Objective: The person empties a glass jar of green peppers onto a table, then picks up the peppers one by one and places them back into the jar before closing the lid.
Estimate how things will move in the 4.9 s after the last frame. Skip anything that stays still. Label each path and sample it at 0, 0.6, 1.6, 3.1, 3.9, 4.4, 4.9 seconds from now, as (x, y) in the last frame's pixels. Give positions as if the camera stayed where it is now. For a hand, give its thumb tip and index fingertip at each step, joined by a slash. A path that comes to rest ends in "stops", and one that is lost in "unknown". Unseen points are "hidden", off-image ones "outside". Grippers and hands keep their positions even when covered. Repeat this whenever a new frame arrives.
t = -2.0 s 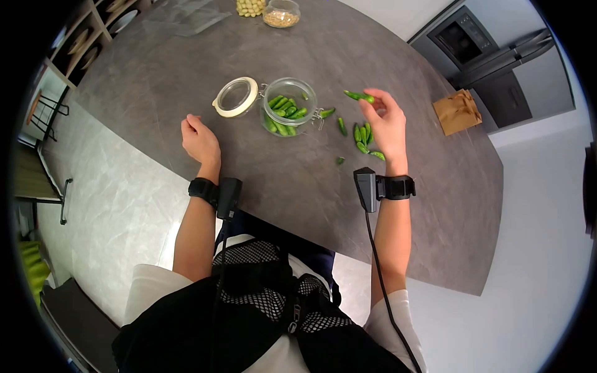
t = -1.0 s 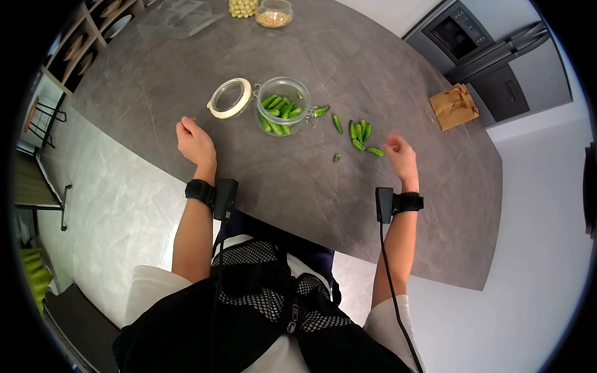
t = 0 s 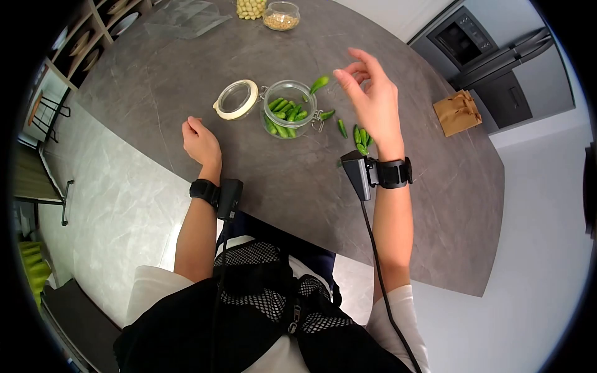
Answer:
green pepper: (372, 136) (372, 136) (360, 93) hidden hidden hidden hidden
green pepper: (363, 136) (363, 136) (363, 136) (363, 136) (363, 136) (363, 136) (356, 111)
right hand: (342, 75)/(353, 58) (393, 102)/(401, 93) (357, 101)/(365, 89) (371, 133)/(370, 122) (341, 76)/(359, 55) (367, 124)/(371, 114) (353, 116)/(359, 106)

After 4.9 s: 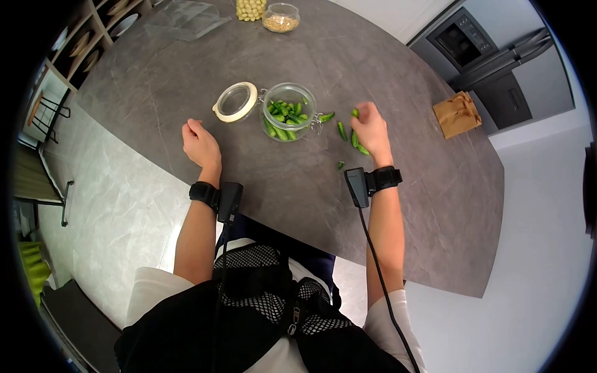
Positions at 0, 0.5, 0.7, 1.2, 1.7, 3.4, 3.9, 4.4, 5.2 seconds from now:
green pepper: (354, 139) (354, 139) (354, 139) (354, 135) (344, 86) hidden hidden hidden hidden
green pepper: (341, 131) (341, 131) (341, 131) (341, 131) (341, 131) (294, 94) hidden hidden hidden
right hand: (352, 119)/(358, 109) (348, 80)/(360, 71) (373, 85)/(381, 80) (353, 139)/(359, 133) (346, 90)/(349, 77) (324, 71)/(330, 58) (338, 101)/(338, 91) (331, 120)/(330, 109) (384, 118)/(388, 108)

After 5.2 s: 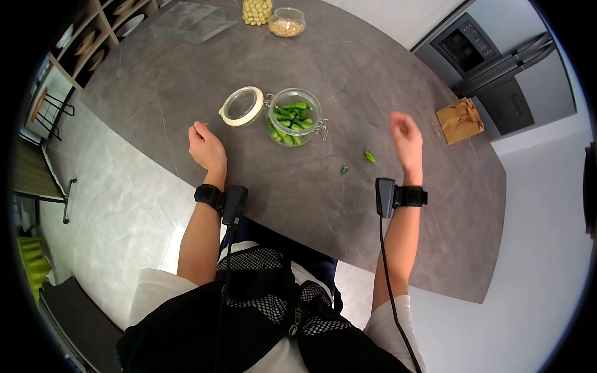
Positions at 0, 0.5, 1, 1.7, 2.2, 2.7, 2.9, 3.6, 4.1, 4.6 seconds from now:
small green pepper stem piece: (344, 170) (344, 170) (343, 167) (341, 162) (325, 101) (324, 115) (333, 124) hidden hidden hidden
right hand: (388, 125)/(392, 115) (361, 154)/(362, 142) (337, 97)/(345, 85) (344, 167)/(344, 160) (325, 105)/(322, 98) (318, 117)/(315, 111) (331, 126)/(331, 121) (336, 108)/(335, 99) (388, 171)/(386, 168) (360, 146)/(359, 142)

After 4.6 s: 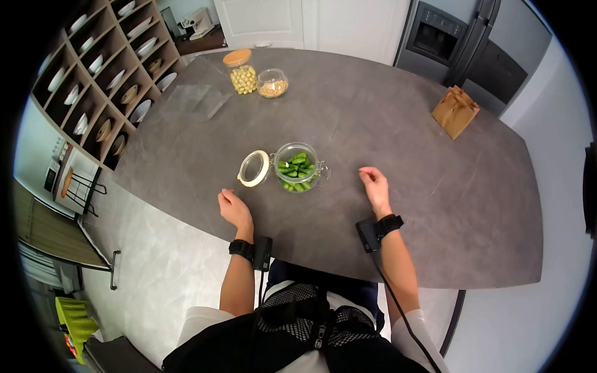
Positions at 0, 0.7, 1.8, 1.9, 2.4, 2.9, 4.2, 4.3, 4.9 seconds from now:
glass jar with hinged lid: (297, 168) (296, 168) (315, 175) (320, 174) (337, 170) (379, 175) (316, 164) (316, 164) (308, 156)
bunch of green peppers: (297, 172) (296, 171) (308, 183) (312, 179) (329, 174) (374, 181) (386, 174) stops
left hand: (224, 190)/(232, 193) (269, 170)/(280, 174) (258, 152)/(278, 142) (270, 145)/(287, 139) (317, 120)/(302, 122) (396, 128)/(352, 106) (273, 152)/(284, 147) (275, 154)/(285, 148) (261, 159)/(272, 160)
right hand: (362, 173)/(361, 170) (317, 179)/(324, 162) (339, 184)/(339, 180) (344, 184)/(342, 179) (357, 188)/(346, 187) (381, 193)/(369, 191) (335, 178)/(341, 166) (336, 178)/(341, 166) (327, 161)/(337, 143)

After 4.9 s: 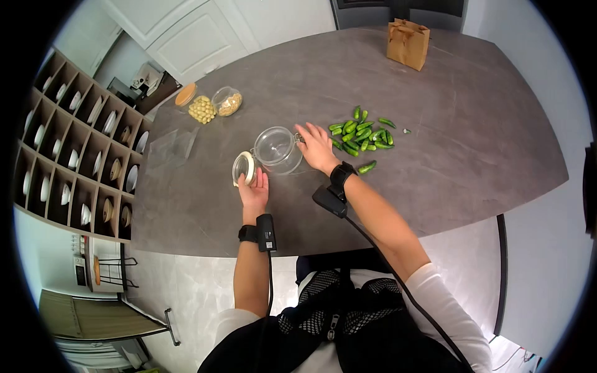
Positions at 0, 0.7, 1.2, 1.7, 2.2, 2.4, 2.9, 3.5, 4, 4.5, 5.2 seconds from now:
green pepper: (338, 178) (338, 178) (338, 178) (336, 179) (271, 164) (259, 150) (284, 141) (284, 141) hidden hidden hidden
green pepper: (367, 168) (367, 168) (367, 168) (367, 168) (367, 168) (367, 168) (367, 168) (299, 144) hidden hidden hidden
green pepper: (336, 145) (336, 145) (336, 145) (336, 145) (336, 145) (336, 145) (336, 145) (336, 145) (336, 145) (333, 148) (270, 145)
left hand: (239, 173)/(251, 169) (288, 169)/(264, 170) (296, 161)/(269, 170) (335, 180)/(329, 168) (279, 163)/(273, 155) (261, 148)/(253, 142) (356, 167)/(346, 159) (302, 151)/(292, 146) (331, 154)/(327, 144) (331, 153)/(331, 144) (264, 145)/(258, 140)
right hand: (297, 148)/(299, 126) (425, 131)/(432, 128) (426, 130)/(435, 129) (426, 129)/(434, 130) (426, 130)/(434, 130) (424, 129)/(432, 129) (423, 127)/(432, 127) stops

